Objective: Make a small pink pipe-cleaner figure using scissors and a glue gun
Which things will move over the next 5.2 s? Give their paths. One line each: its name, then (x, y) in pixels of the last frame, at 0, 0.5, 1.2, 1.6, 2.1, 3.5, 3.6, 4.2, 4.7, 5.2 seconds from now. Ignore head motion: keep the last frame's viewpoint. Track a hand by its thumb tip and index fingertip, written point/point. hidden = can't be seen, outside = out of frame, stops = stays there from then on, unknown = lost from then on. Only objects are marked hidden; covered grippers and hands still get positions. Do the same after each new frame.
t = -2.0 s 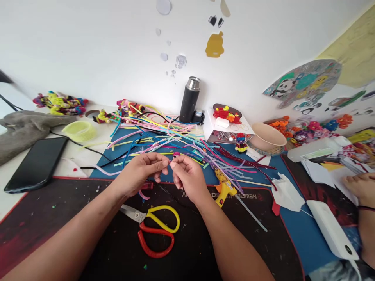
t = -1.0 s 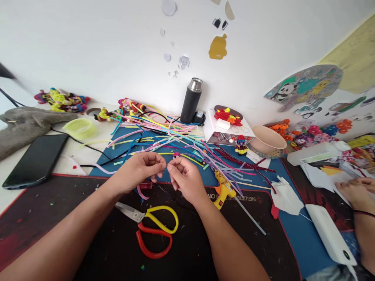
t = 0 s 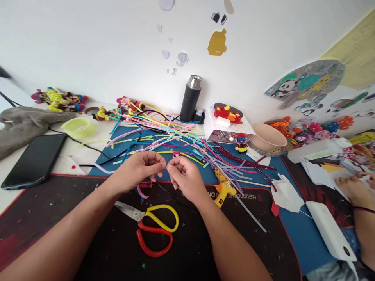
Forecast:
tiny pink pipe-cleaner piece: (167, 165) (168, 164) (166, 165) (167, 164) (168, 164) (164, 153) (165, 153) (169, 162) (168, 164) (166, 160)
left hand: (173, 167)/(165, 169) (172, 168)/(167, 169) (169, 169)/(163, 169) (171, 167)/(166, 169) (173, 170)/(166, 170) (167, 151)/(161, 157) (169, 152)/(162, 158) (173, 160)/(166, 166) (172, 166)/(166, 169) (171, 161)/(163, 164)
right hand: (165, 165)/(168, 168) (167, 163)/(170, 167) (166, 167)/(168, 170) (167, 165)/(169, 168) (168, 164)/(170, 167) (183, 152)/(186, 158) (182, 153)/(185, 158) (169, 162)/(172, 167) (168, 165)/(170, 168) (170, 160)/(171, 164)

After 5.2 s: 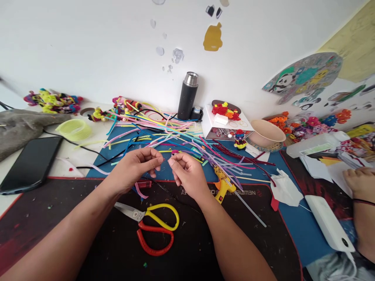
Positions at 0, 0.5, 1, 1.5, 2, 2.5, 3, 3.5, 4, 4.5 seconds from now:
scissors with red and yellow handles: (146, 219) (146, 219) (146, 219) (146, 219) (146, 219) (143, 219) (145, 221) (175, 203) (174, 195) (170, 195)
tiny pink pipe-cleaner piece: (164, 159) (167, 163) (167, 164) (166, 162) (162, 159) (156, 155) (151, 150) (131, 134) (148, 149) (151, 153)
left hand: (169, 160)/(161, 163) (171, 164)/(164, 167) (171, 166)/(166, 167) (170, 164)/(164, 167) (169, 161)/(160, 164) (164, 155)/(156, 158) (157, 151)/(151, 154) (136, 136)/(134, 141) (152, 151)/(148, 154) (156, 156)/(151, 157)
right hand: (168, 159)/(170, 163) (166, 162)/(169, 165) (167, 163)/(169, 166) (168, 158)/(170, 164) (168, 158)/(171, 164) (147, 238)/(153, 215) (153, 243)/(148, 223) (190, 220)/(171, 207) (168, 204)/(160, 192) (174, 200)/(156, 190)

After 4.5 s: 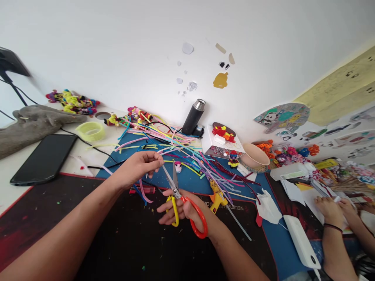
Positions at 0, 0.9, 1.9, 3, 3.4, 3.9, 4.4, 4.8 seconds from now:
scissors with red and yellow handles: (179, 200) (178, 197) (177, 198) (178, 200) (178, 197) (146, 219) (123, 219) (123, 219)
tiny pink pipe-cleaner piece: (163, 162) (168, 168) (168, 171) (168, 173) (167, 165) (162, 155) (165, 160) (169, 165)
left hand: (169, 165)/(162, 166) (170, 172)/(165, 173) (169, 175)/(165, 176) (171, 175)/(166, 176) (170, 168)/(164, 169) (169, 159)/(160, 159) (171, 163)/(163, 163) (176, 166)/(166, 168)
right hand: (184, 203)/(163, 196) (170, 192)/(164, 195) (166, 196)/(164, 198) (162, 195)/(167, 201) (170, 191)/(167, 198) (139, 234)/(145, 216) (162, 177)/(160, 184) (171, 164)/(169, 169)

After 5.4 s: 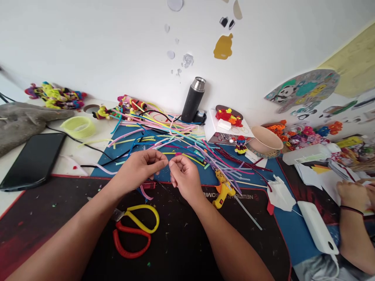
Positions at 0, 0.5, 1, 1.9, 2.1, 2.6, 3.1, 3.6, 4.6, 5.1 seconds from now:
right hand: (167, 160)/(171, 166) (172, 163)/(174, 168) (170, 166)/(173, 171) (173, 165)/(175, 168) (174, 164)/(176, 169) (174, 164)/(176, 168) (174, 165)/(175, 168) (172, 165)/(174, 169) (171, 167)/(172, 170) (170, 168)/(171, 168)

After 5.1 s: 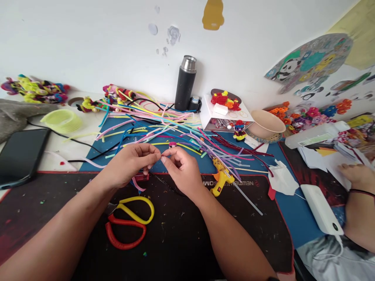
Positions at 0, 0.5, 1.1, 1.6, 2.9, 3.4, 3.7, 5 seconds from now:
tiny pink pipe-cleaner piece: (161, 157) (161, 157) (160, 158) (160, 158) (170, 153) (172, 151) (173, 146) (167, 154)
left hand: (165, 158)/(159, 159) (164, 159)/(158, 160) (164, 159)/(159, 161) (164, 160)/(158, 162) (167, 159)/(164, 161) (170, 158)/(163, 160) (162, 141)/(154, 148) (168, 152)/(162, 154)
right hand: (161, 157)/(162, 158) (161, 158)/(162, 159) (162, 159)/(161, 160) (163, 158)/(159, 161) (166, 152)/(162, 157) (169, 150)/(163, 153) (177, 144)/(173, 149) (167, 152)/(169, 157)

